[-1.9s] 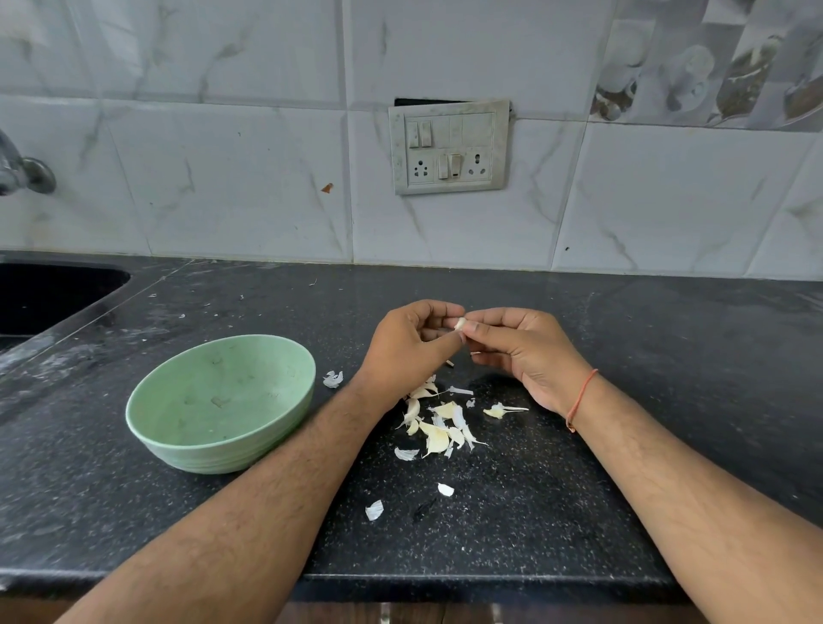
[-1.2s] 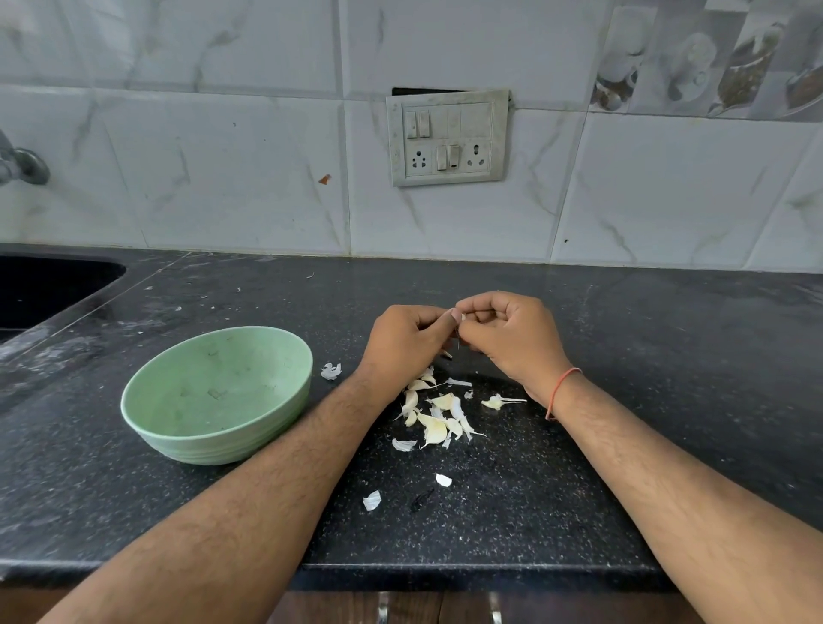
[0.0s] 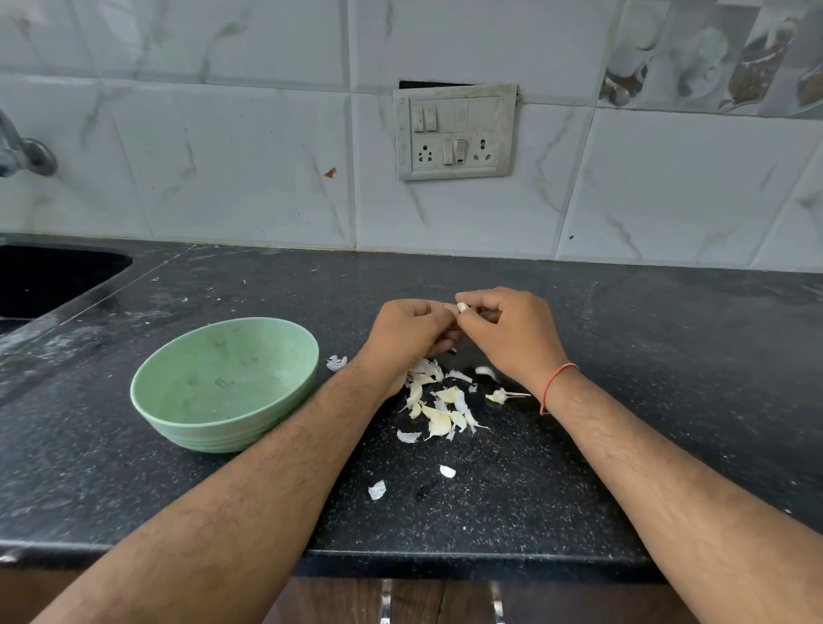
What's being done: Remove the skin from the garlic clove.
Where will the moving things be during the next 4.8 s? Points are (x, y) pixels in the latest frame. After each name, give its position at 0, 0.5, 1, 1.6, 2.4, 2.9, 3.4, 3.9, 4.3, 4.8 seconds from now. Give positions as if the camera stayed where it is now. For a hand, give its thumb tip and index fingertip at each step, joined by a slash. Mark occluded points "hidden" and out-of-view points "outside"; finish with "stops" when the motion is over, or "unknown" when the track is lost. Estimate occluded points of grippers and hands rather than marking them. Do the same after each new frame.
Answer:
garlic clove: (462, 308) (465, 301) (462, 299) (477, 302) (452, 314) (368, 589) (417, 446) (457, 387) (446, 382) (474, 340)
pile of garlic skins and cloves: (437, 404) (437, 404) (437, 404) (437, 404) (437, 404) (437, 404) (431, 381) (438, 394) (433, 394) (443, 388)
left hand: (450, 315)/(459, 321) (459, 301)/(461, 309) (459, 300)/(460, 305) (430, 297)/(427, 291) (394, 269)/(439, 299) (389, 270)/(438, 301) (391, 271)/(443, 306) (415, 301)/(393, 310) (414, 312)/(400, 337) (398, 306)/(386, 335)
right hand: (462, 311)/(455, 298) (473, 307)/(466, 302) (469, 299)/(466, 312) (486, 292)/(478, 308) (461, 314)/(458, 334) (376, 561)/(354, 569) (425, 437)/(425, 453) (458, 388)/(465, 413) (448, 379)/(454, 401) (483, 336)/(475, 363)

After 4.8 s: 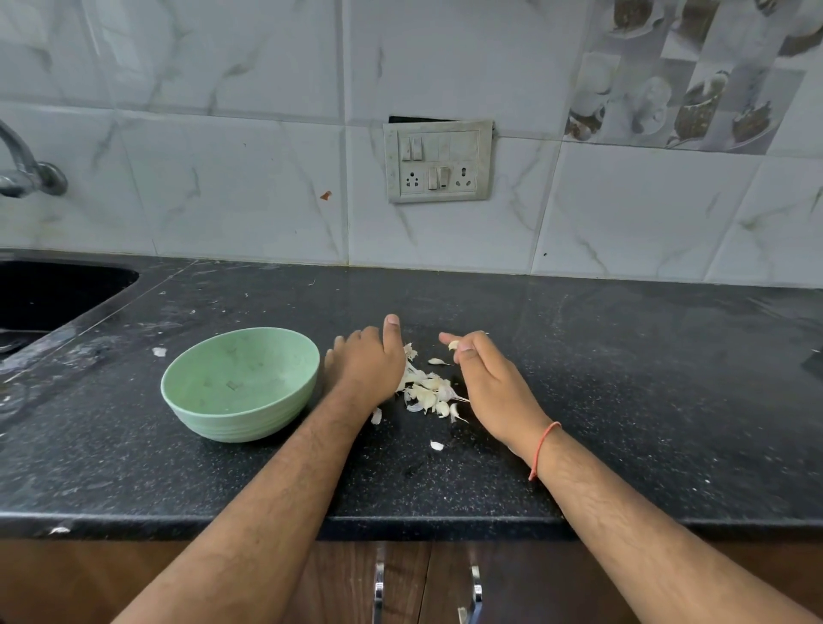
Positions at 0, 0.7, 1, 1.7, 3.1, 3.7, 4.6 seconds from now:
garlic clove: (454, 345) (453, 329) (451, 324) hidden (442, 308) (443, 307) (461, 291)
left hand: (389, 316)/(378, 343) (437, 317)/(442, 340) (445, 318)/(432, 343) (422, 302)/(427, 322) (438, 311)/(437, 286) (440, 306)/(433, 280) (437, 330)/(438, 291)
right hand: (461, 342)/(454, 364) (460, 324)/(452, 341) (456, 323)/(449, 340) (468, 365)/(491, 372) (445, 316)/(438, 327) (444, 316)/(441, 327) (464, 306)/(457, 318)

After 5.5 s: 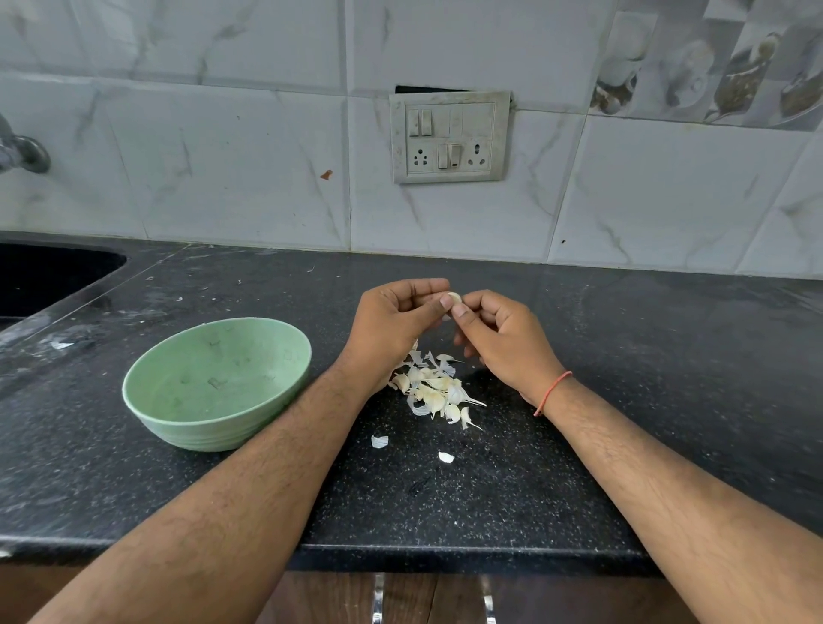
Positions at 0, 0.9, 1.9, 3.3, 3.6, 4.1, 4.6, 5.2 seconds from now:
garlic clove: (453, 297) (451, 301) (468, 290) (451, 323) (454, 317) (458, 306) stops
left hand: (448, 303)/(444, 287) (446, 312)/(448, 298) (441, 309)/(451, 305) (442, 310)/(457, 297) (435, 313)/(446, 292) stops
right hand: (456, 305)/(451, 315) (455, 308)/(451, 299) (469, 299)/(463, 297) (458, 328)/(453, 332) (461, 324)/(452, 323) (469, 312)/(460, 308) (462, 316)/(455, 317) (465, 310)/(458, 311)

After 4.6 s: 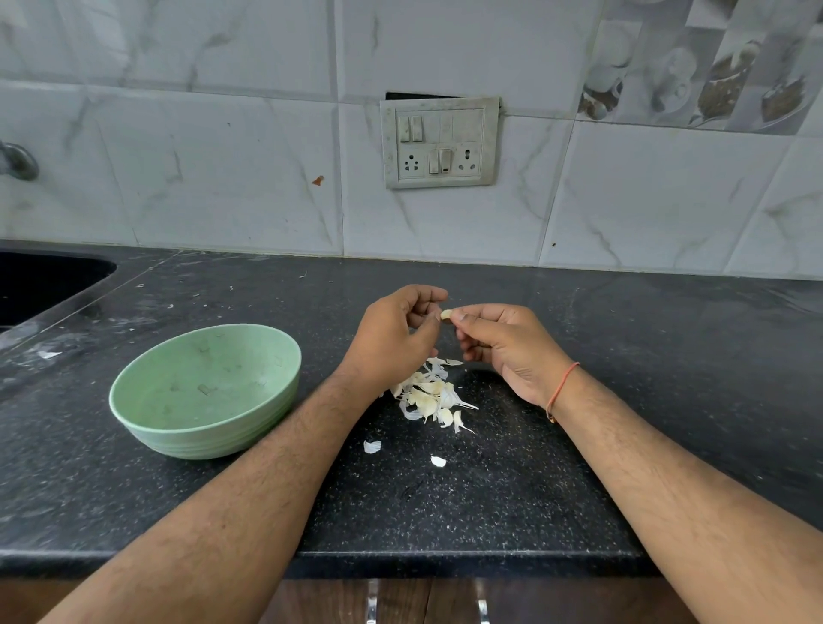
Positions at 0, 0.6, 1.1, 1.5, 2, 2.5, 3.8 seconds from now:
left hand: (432, 315)/(440, 294) (436, 318)/(439, 297) (431, 319)/(440, 302) (427, 319)/(443, 309) (429, 323)/(450, 314) (433, 315)/(444, 303) (431, 324)/(438, 308)
right hand: (454, 320)/(447, 320) (457, 314)/(450, 315) (453, 317)/(448, 324) (453, 321)/(448, 335) (451, 326)/(451, 339) (446, 317)/(440, 318) (455, 310)/(444, 315)

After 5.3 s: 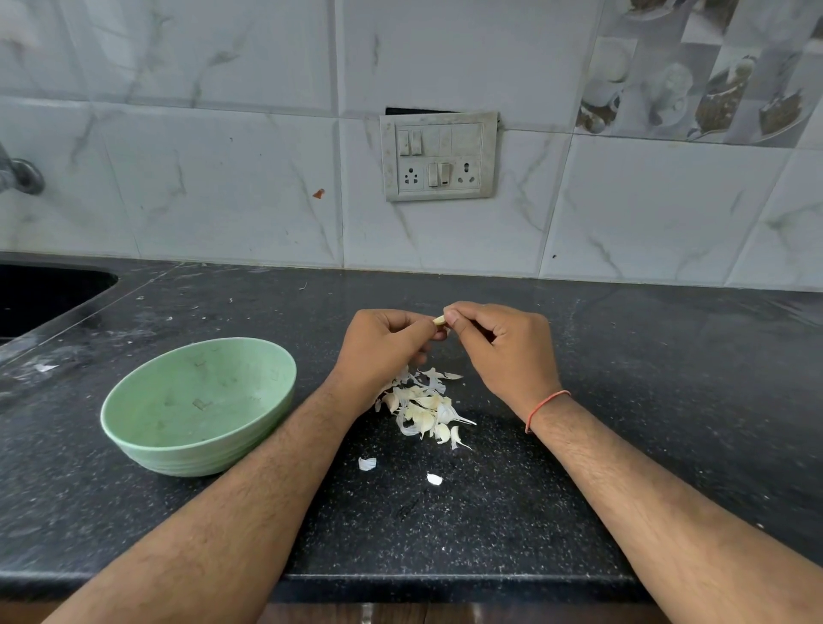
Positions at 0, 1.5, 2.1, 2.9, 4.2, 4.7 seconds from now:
left hand: (431, 326)/(442, 331) (436, 326)/(439, 334) (444, 340)/(443, 336) (445, 328)/(446, 324) (421, 313)/(422, 340) (424, 310)/(426, 336)
right hand: (455, 312)/(449, 305) (464, 313)/(456, 312) (457, 321)/(448, 325) (459, 319)/(451, 323) (436, 340)/(438, 312) (442, 326)/(430, 338)

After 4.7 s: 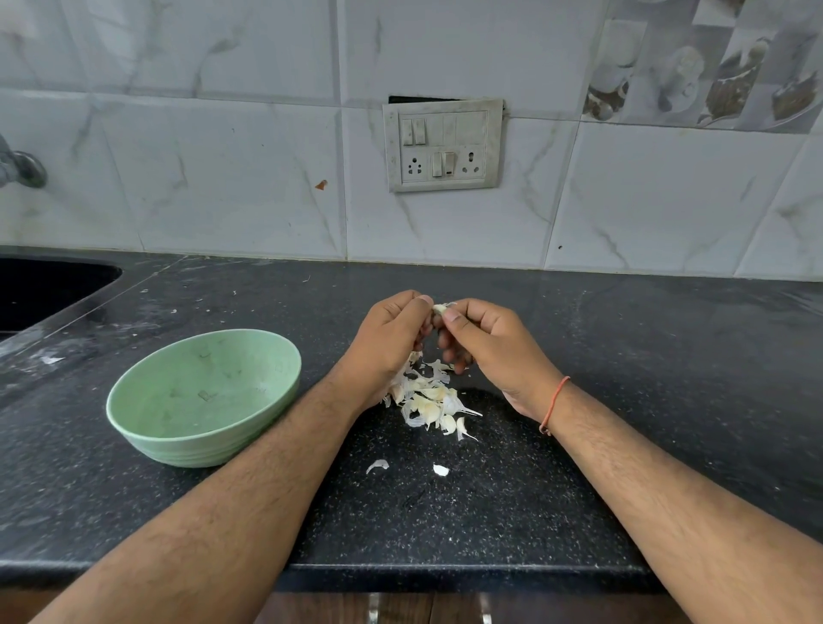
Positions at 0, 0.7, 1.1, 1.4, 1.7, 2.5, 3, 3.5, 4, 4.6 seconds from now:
garlic clove: (440, 309) (447, 306) (447, 309) (450, 309) (450, 306) (449, 309) (446, 305) (455, 305) (458, 300) (456, 313)
left hand: (429, 301)/(432, 327) (441, 300)/(452, 333) (443, 297)/(450, 329) (442, 298)/(447, 327) (440, 297)/(443, 307) (440, 313)/(442, 298) (435, 309)/(439, 294) (443, 312)/(444, 296) (439, 294)/(441, 326) (448, 300)/(446, 334)
right hand: (447, 317)/(436, 329) (450, 309)/(442, 333) (450, 310)/(447, 332) (452, 307)/(448, 329) (459, 307)/(444, 323) (457, 316)/(442, 318) (450, 310)/(441, 316) (461, 313)/(447, 327) (468, 308)/(453, 322) (456, 319)/(453, 339)

